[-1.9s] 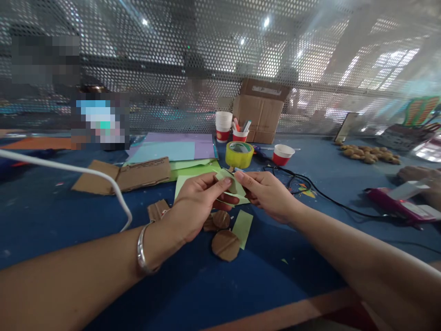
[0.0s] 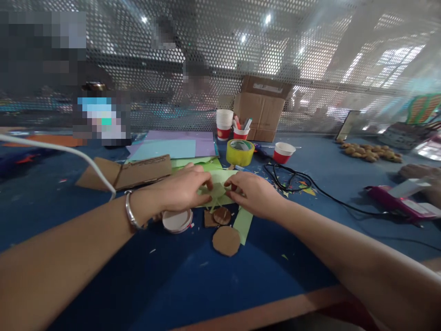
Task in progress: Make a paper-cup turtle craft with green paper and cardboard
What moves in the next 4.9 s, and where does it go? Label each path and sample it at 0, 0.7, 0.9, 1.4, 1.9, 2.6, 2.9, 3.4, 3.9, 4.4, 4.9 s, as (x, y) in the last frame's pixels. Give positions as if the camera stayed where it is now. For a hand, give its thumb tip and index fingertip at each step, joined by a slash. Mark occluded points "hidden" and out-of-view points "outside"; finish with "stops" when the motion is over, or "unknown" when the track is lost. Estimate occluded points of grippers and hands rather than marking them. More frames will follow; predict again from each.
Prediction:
green paper strip with a drawn face: (218, 189) hidden hidden hidden hidden hidden hidden hidden hidden (227, 170) (232, 169)
small rectangular cardboard piece: (210, 219) (210, 219) (210, 220) (211, 209) (219, 194) (225, 173) (232, 184) (223, 179) (207, 157) (215, 168) (227, 181)
left hand: (210, 197)/(210, 192) (212, 208)/(209, 203) (213, 233)/(210, 217) (209, 219)/(206, 214) (211, 199)/(215, 192) (229, 174)/(229, 174) (235, 184)/(236, 180) (226, 182)/(223, 182) (210, 151)/(205, 151) (221, 170)/(218, 163) (231, 178)/(224, 174)
right hand: (230, 193)/(227, 189) (220, 218)/(223, 207) (223, 220)/(226, 212) (228, 214)/(235, 210) (230, 194)/(228, 194) (237, 176)/(233, 171) (235, 183)/(229, 179) (229, 188)/(230, 190) (211, 202)/(211, 192) (230, 166)/(232, 168) (231, 164)/(235, 166)

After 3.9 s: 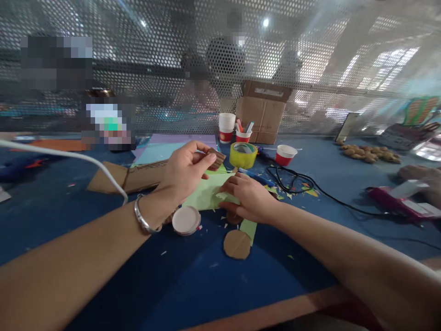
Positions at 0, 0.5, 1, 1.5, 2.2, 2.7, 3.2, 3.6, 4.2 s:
green paper strip with a drawn face: hidden (236, 172) (241, 172) (237, 166) (239, 166) (237, 165) (237, 171) (251, 173) (242, 179)
small rectangular cardboard piece: (216, 160) (223, 170) (236, 183) (232, 180) (233, 180) (228, 175) (228, 175) (228, 174) (224, 185)
left hand: (219, 155)/(214, 154) (229, 173)/(226, 166) (239, 180)/(232, 176) (238, 177)/(229, 175) (242, 180)/(233, 174) (234, 175)/(229, 173) (230, 182)/(235, 178) (231, 175)/(236, 171) (233, 176)/(236, 179)
right hand: (219, 204)/(219, 194) (239, 169)/(240, 170) (239, 167)/(242, 169) (239, 168)/(241, 168) (236, 175)/(240, 177) (239, 171)/(241, 168) (236, 173)/(236, 170) (241, 174)/(242, 171) (238, 179)/(237, 177)

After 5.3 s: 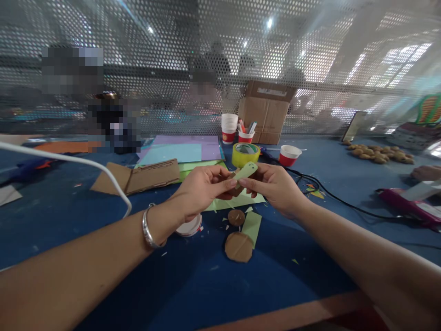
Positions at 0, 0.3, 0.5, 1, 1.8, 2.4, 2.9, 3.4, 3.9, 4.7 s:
green paper strip with a drawn face: (245, 172) (242, 173) (242, 172) (240, 170) (240, 171) (240, 171) (240, 171) (240, 171) (241, 177) (237, 190)
small rectangular cardboard piece: (235, 188) (236, 190) (236, 191) (235, 189) (235, 190) (234, 189) (234, 190) (234, 190) (223, 186) (228, 185)
left hand: (243, 181)/(238, 182) (244, 183)/(238, 185) (243, 184)/(237, 186) (243, 182)/(235, 185) (245, 184)/(234, 186) (241, 183)/(232, 186) (243, 183)/(234, 184) (243, 184)/(233, 184) (233, 181)/(226, 184) (235, 182)/(230, 184)
right hand: (239, 181)/(239, 180) (238, 182)/(244, 184) (238, 182)/(246, 186) (239, 180)/(242, 184) (237, 180)/(243, 186) (238, 178)/(243, 186) (239, 178)/(245, 185) (240, 179)/(245, 186) (242, 182)/(248, 189) (254, 177)/(254, 181)

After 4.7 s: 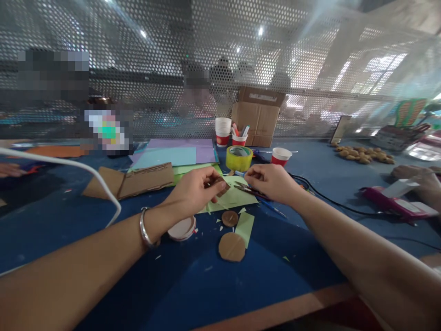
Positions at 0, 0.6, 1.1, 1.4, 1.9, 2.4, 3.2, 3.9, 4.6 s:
small rectangular cardboard piece: (220, 188) (215, 173) (212, 171) (212, 170) (263, 168) (249, 148) (222, 186) (201, 174) (200, 174)
blue hot glue gun: (263, 156) (263, 156) (257, 153) (258, 142) (257, 110) (214, 100) (261, 117) (241, 147) (236, 157)
left hand: (227, 184)/(223, 187) (219, 167)/(215, 171) (217, 164)/(212, 170) (216, 164)/(212, 170) (261, 154)/(257, 166) (247, 133)/(244, 142) (227, 171)/(223, 178) (206, 175)/(203, 171) (204, 171)/(197, 167)
right hand: (246, 179)/(246, 183) (270, 162)/(270, 162) (255, 160)/(258, 154) (262, 146)/(264, 144) (274, 131)/(273, 122) (255, 152)/(250, 138) (265, 139)/(256, 143) (242, 162)/(245, 176) (236, 171)/(256, 184)

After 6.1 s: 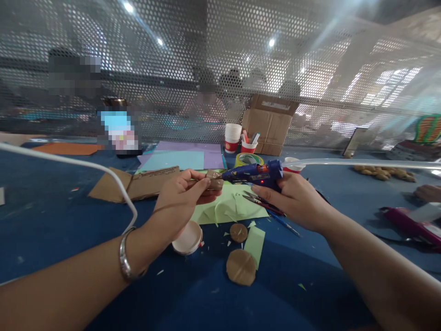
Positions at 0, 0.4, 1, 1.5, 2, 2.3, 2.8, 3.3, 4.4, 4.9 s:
green paper strip with a drawn face: (240, 203) (240, 203) (240, 203) (240, 203) (240, 203) (240, 203) (241, 202) (237, 192) (240, 192) (238, 185)
small rectangular cardboard piece: (214, 186) (213, 181) (222, 188) (220, 187) (220, 185) (219, 184) (218, 184) (225, 193) (234, 202) (232, 200)
blue hot glue gun: (260, 174) (266, 165) (283, 174) (277, 177) (282, 183) (285, 188) (285, 188) hidden hidden hidden
left hand: (215, 177)/(209, 181) (213, 177)/(206, 179) (219, 184)/(214, 188) (218, 183)/(213, 186) (219, 181)/(213, 186) (219, 180)/(213, 184) (218, 180)/(212, 184) (227, 189)/(221, 193) (241, 200)/(225, 202) (238, 196)/(223, 198)
right hand: (252, 186)/(270, 201) (259, 176)/(265, 189) (273, 175)/(288, 187) (271, 177)/(285, 194) (250, 189)/(252, 188) (240, 199)/(240, 196) (242, 198)/(244, 195) (243, 181)/(248, 175) (243, 182)/(246, 177) (242, 182)/(244, 171)

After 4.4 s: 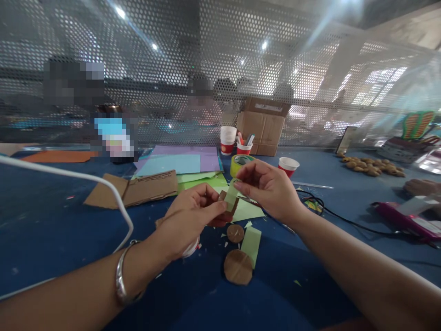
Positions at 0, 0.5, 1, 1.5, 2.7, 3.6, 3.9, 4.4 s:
green paper strip with a drawn face: (232, 194) (230, 188) stops
left hand: (233, 202)/(219, 204) (230, 198)/(216, 200) (232, 198)/(217, 202) (232, 197)/(218, 204) (236, 201)/(222, 195) (236, 199)/(224, 203) stops
right hand: (235, 185)/(238, 180) (234, 185)/(236, 173) (226, 198)/(230, 184) (226, 200)/(231, 188) (227, 199)/(232, 183) (226, 199)/(230, 187) (226, 202)/(229, 189) (227, 204)/(229, 185)

